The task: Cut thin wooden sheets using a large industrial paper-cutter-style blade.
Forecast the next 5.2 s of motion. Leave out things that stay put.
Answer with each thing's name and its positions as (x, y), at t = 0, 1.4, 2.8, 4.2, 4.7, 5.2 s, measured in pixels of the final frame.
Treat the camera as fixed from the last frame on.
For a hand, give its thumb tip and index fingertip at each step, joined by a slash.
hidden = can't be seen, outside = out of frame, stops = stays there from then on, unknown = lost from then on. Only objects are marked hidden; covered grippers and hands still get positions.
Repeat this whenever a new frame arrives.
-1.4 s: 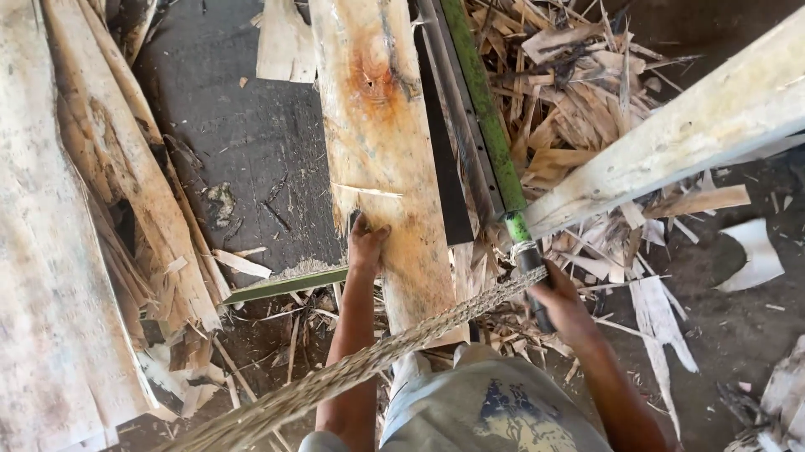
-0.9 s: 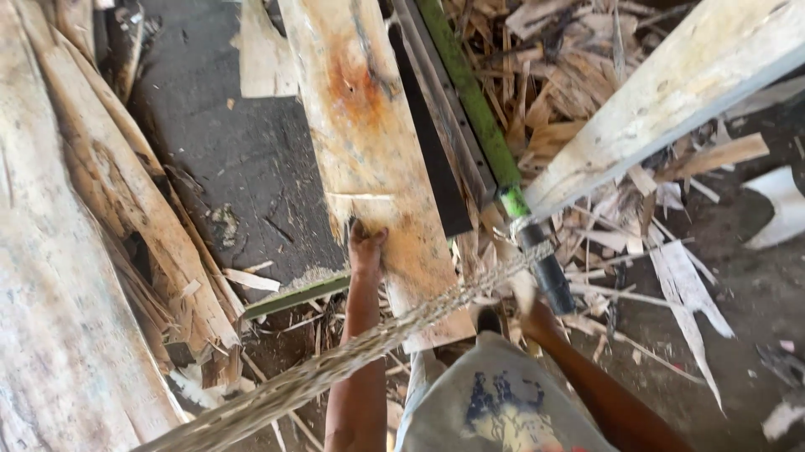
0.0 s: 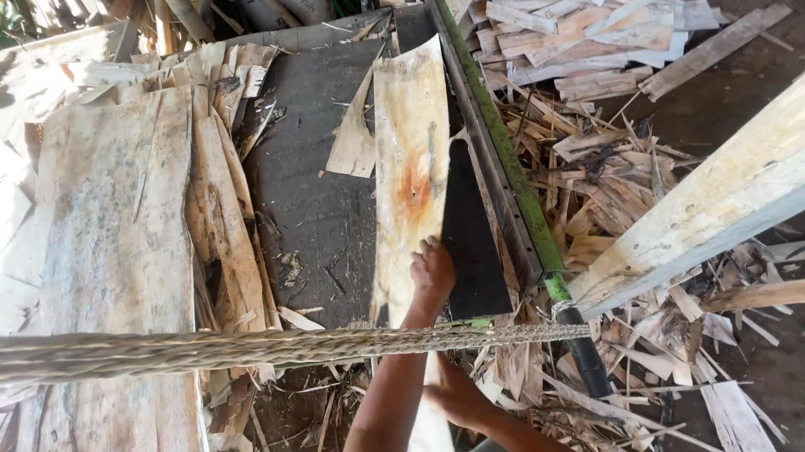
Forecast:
wide veneer sheet with orange knot: (411, 220) (385, 280) (374, 210) (406, 212) (400, 235) (410, 250)
left hand: (440, 260)/(428, 244) outside/(369, 433) (359, 281)/(358, 284) (375, 332)/(379, 314) outside/(329, 430) unknown
right hand: (426, 388)/(441, 345) (431, 279)/(436, 288) (451, 365)/(424, 359) (495, 348)/(473, 331) (463, 218)/(476, 209) (460, 223)/(464, 222)

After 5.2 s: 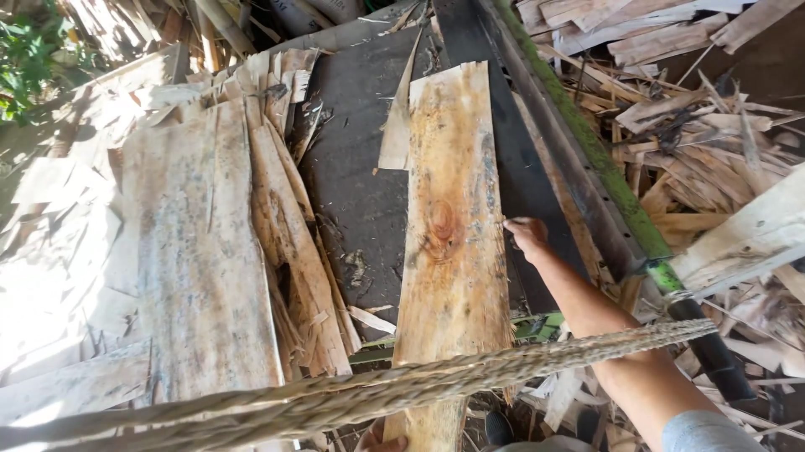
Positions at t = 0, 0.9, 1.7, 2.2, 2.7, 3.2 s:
wide veneer sheet with orange knot: (453, 257) (430, 251) (477, 275) (263, 345) outside outside
right hand: (504, 221)/(508, 218) (485, 408)/(490, 373) unknown

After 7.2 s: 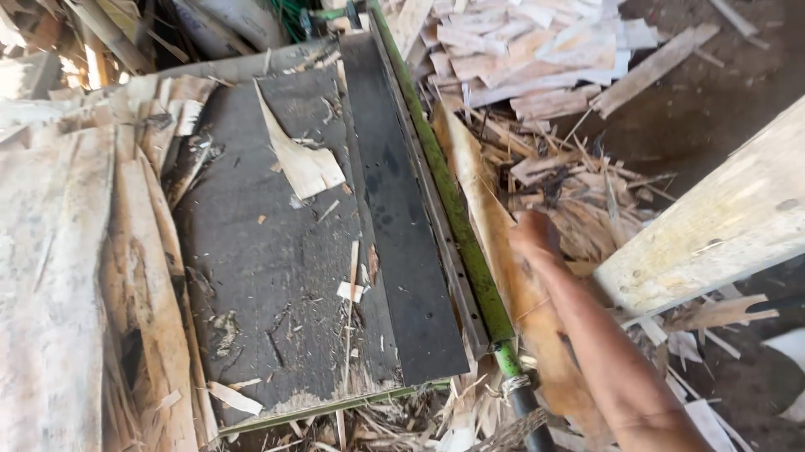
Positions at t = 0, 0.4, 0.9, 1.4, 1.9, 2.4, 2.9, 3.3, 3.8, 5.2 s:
green cutter blade with lever handle: (447, 213) (447, 213) (447, 213) (447, 213) (447, 213) (447, 213) (447, 213) (447, 213) (447, 213) (470, 248)
long reddish-brown veneer strip: (518, 270) (547, 266) (498, 286) (389, 316) (388, 293) (280, 270) (194, 346) (106, 424) stops
narrow notched veneer strip: hidden hidden hidden (492, 253) (488, 236) (456, 201) (443, 197) (336, 229) (324, 294) (396, 262)
left hand: (435, 439)/(434, 405) (407, 406)/(411, 371) (416, 208)/(437, 203) (379, 285)/(386, 277) (382, 301)/(385, 262) (269, 308)/(275, 288) unknown
right hand: (519, 232)/(516, 227) (550, 221)/(545, 203) (483, 254)/(476, 231) (397, 329)/(402, 285) (488, 279)/(514, 263) (470, 195)/(483, 176) (410, 121)/(443, 90) (327, 181)/(345, 174) (381, 279)/(374, 246) outside/(563, 441)

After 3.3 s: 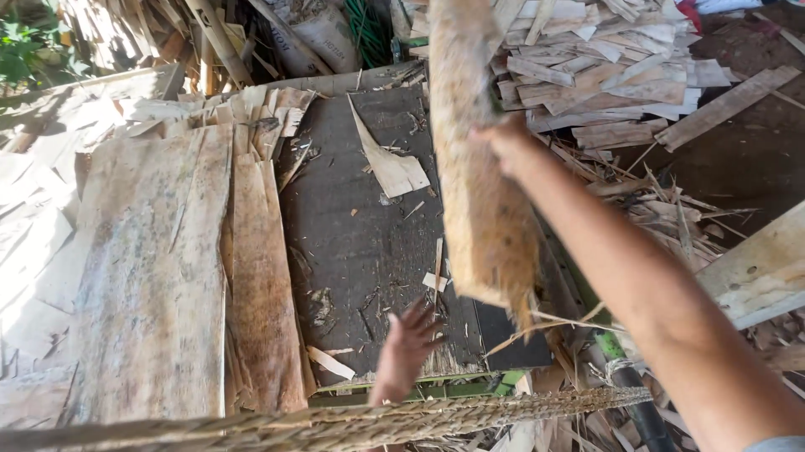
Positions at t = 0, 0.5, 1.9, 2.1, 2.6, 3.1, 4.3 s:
green cutter blade with lever handle: (563, 282) (563, 282) (559, 223) (564, 224) (564, 224) (564, 224) (548, 218)
narrow notched veneer strip: (475, 169) (434, 242) (495, 224) (498, 230) (489, 220) (502, 216) (498, 220)
left hand: (385, 311)/(414, 297) (442, 320)/(436, 309) (520, 348)/(499, 326) (493, 361)/(476, 349) (502, 359)/(494, 348) (519, 318)/(498, 309) (509, 333)/(488, 316)
right hand: (469, 134)/(477, 134) (500, 221)/(491, 198) (664, 410)/(651, 394) (619, 409)/(624, 399) (567, 404)/(573, 372) (616, 372)/(591, 353) (623, 433)/(633, 389)

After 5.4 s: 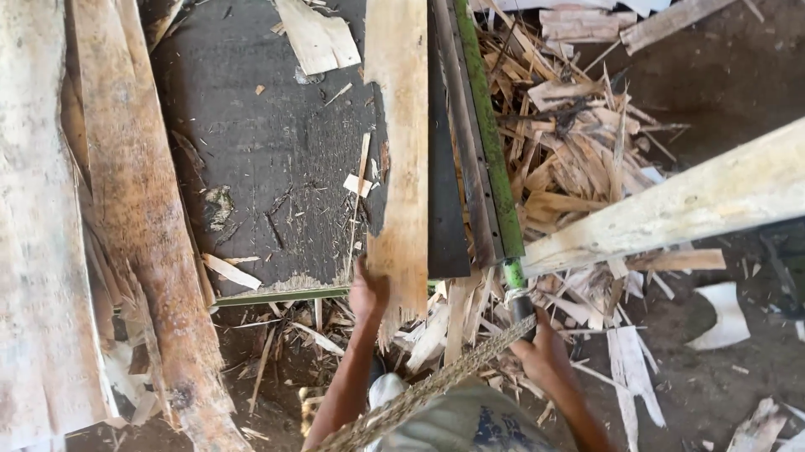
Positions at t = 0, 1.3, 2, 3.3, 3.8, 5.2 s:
green cutter blade with lever handle: (483, 144) (518, 138) (483, 149) (484, 138) (498, 114) (526, 128)
narrow notched veneer strip: (405, 144) (415, 161) (420, 158) (431, 113) (412, 95) (261, 227)
left hand: (387, 278)/(366, 253) (406, 253)/(396, 227) (418, 243)/(403, 214) (422, 161)/(412, 136) (409, 151)/(406, 144) (335, 222)/(342, 225)
right hand: (514, 341)/(529, 309) (518, 341)/(541, 306) (494, 342)/(511, 317) (492, 316)/(513, 286) (517, 333)/(533, 304) (548, 328)/(559, 291)

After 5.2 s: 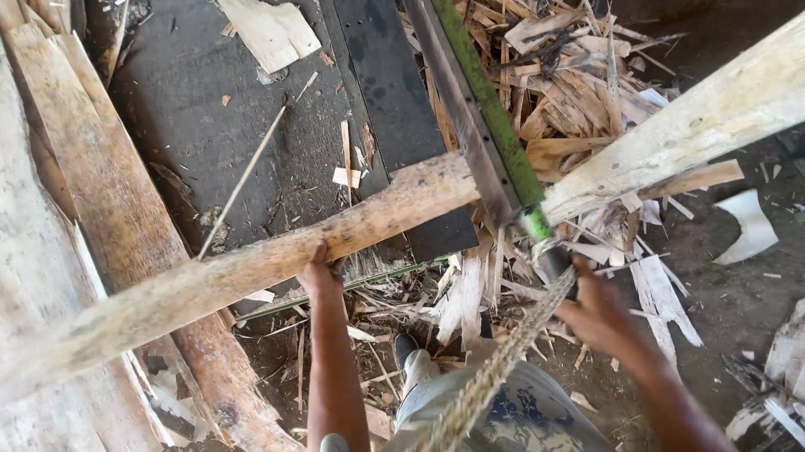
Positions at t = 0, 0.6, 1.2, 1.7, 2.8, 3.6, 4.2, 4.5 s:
green cutter blade with lever handle: (478, 107) (467, 113) (450, 121) (477, 101) (472, 121) stops
narrow notched veneer strip: (245, 270) (217, 258) (224, 272) (265, 261) (287, 326) (320, 290) (256, 281) (248, 288)
thin wood sliver: (243, 181) (239, 166) (246, 170) (254, 166) (297, 282) (494, 282) hidden hidden
left hand: (318, 243)/(326, 243) (316, 226)/(320, 228) (329, 232)/(336, 229) (324, 245)/(326, 244) (323, 344)/(334, 334) (304, 308)/(303, 309) (305, 298)/(316, 302) (281, 300)/(285, 290)
right hand: (555, 298)/(557, 256) (539, 300)/(546, 261) (513, 296)/(525, 260) (546, 282)/(563, 245) (311, 278)/(320, 283) (489, 406)/(489, 392) (534, 339)/(539, 317) (500, 335)/(499, 330)

